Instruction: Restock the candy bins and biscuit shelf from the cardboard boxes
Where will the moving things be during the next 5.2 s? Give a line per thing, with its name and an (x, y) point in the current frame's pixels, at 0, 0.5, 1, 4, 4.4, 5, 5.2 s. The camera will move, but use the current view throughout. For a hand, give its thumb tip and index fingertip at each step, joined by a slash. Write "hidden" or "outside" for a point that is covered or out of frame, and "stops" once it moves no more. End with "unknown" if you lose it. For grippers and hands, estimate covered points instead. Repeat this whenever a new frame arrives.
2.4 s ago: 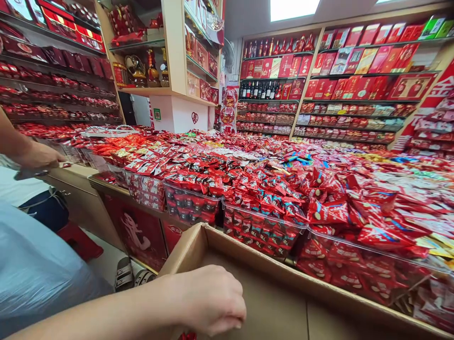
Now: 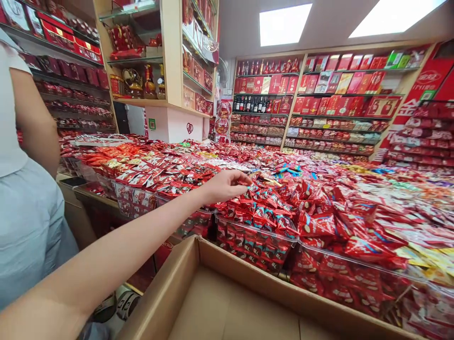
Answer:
left hand: (247, 191)/(251, 186) (257, 188)/(264, 188) (281, 250)/(292, 257) (273, 272)/(280, 261) (270, 285)/(275, 288) (288, 329)/(301, 307) outside

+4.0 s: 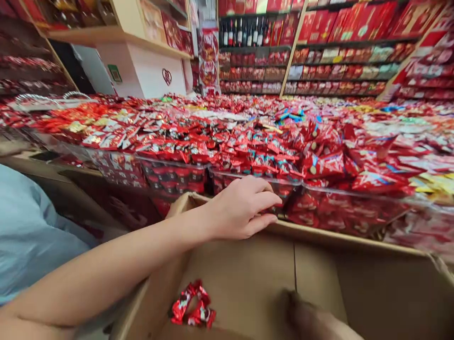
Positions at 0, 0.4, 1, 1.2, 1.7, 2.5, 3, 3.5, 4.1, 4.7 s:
red and blue wrapped candy: hidden hidden (283, 273) (284, 270) (271, 291) (280, 265) (278, 288) (281, 270) (281, 269) (289, 274)
left hand: (271, 215)/(278, 205) (267, 227)/(272, 228) (285, 260)/(297, 240) (289, 293)/(296, 270) (280, 282)/(273, 269) (283, 274)/(289, 255) (278, 271)/(290, 262) (277, 258)/(286, 251) (274, 254)/(287, 243) (281, 265)/(288, 262)

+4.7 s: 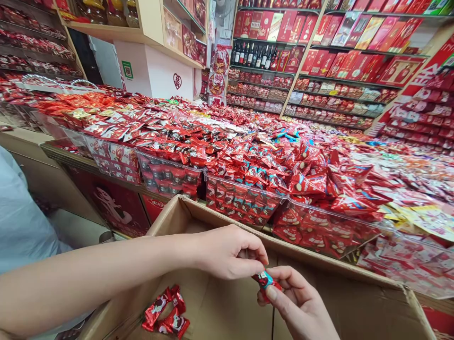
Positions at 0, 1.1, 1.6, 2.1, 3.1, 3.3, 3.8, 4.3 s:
red and blue wrapped candy: (266, 282) hidden hidden hidden (242, 162) hidden hidden hidden
left hand: (260, 272)/(267, 270) (257, 248)/(267, 247) (244, 181)/(245, 184) (246, 189)/(258, 184) (245, 196)/(248, 195) (240, 206)/(246, 206) (215, 165)/(218, 167) (220, 163)/(227, 165)

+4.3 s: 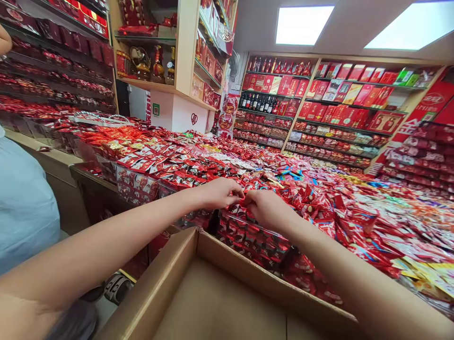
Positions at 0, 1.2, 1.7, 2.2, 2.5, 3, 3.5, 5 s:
red and blue wrapped candy: hidden (271, 307) (274, 219) hidden hidden hidden hidden hidden
red and blue wrapped candy: hidden hidden hidden (293, 271) (301, 202) (289, 192) hidden hidden
left hand: (239, 201)/(244, 203) (280, 291)/(274, 288) (275, 220)/(267, 218) (285, 271)/(275, 268) (245, 235)/(243, 238) (235, 236)/(234, 240) (236, 241)/(236, 244) (240, 253)/(241, 251)
right hand: (253, 205)/(245, 207) (280, 313)/(276, 300) unknown

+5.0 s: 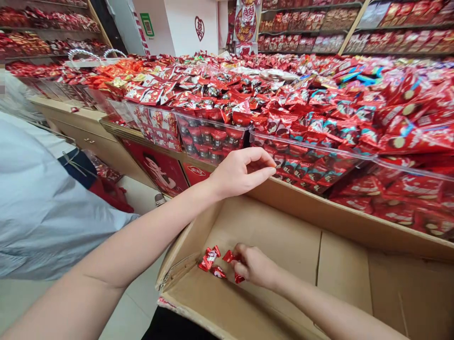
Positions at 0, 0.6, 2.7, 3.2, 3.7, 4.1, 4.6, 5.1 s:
red and white wrapped candy: (230, 258) (332, 245) (302, 60) hidden hidden hidden hidden hidden
red, white and brown wrapped candy: (239, 277) (361, 285) hidden hidden (281, 262) (326, 235) (330, 230) (332, 240)
left hand: (275, 170)/(276, 169) (323, 224)/(332, 229) (316, 58)/(298, 73) (307, 74)/(298, 78) (336, 247)/(336, 248) (327, 239)/(327, 237) (333, 238)/(350, 228) (328, 243)/(366, 237)
right hand: (233, 265)/(236, 264) (319, 218)/(311, 230) unknown

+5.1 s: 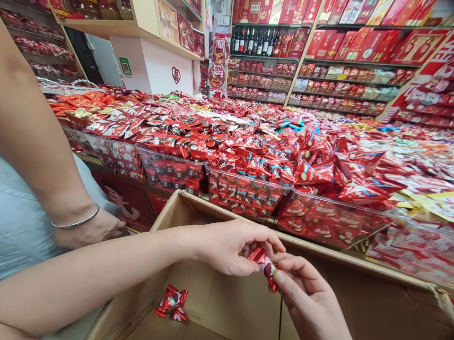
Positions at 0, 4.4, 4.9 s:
left hand: (261, 270)/(287, 259) (251, 145)/(253, 147) (255, 220)/(268, 223)
right hand: (280, 271)/(282, 267) (253, 307)/(238, 292) (234, 319)/(220, 296)

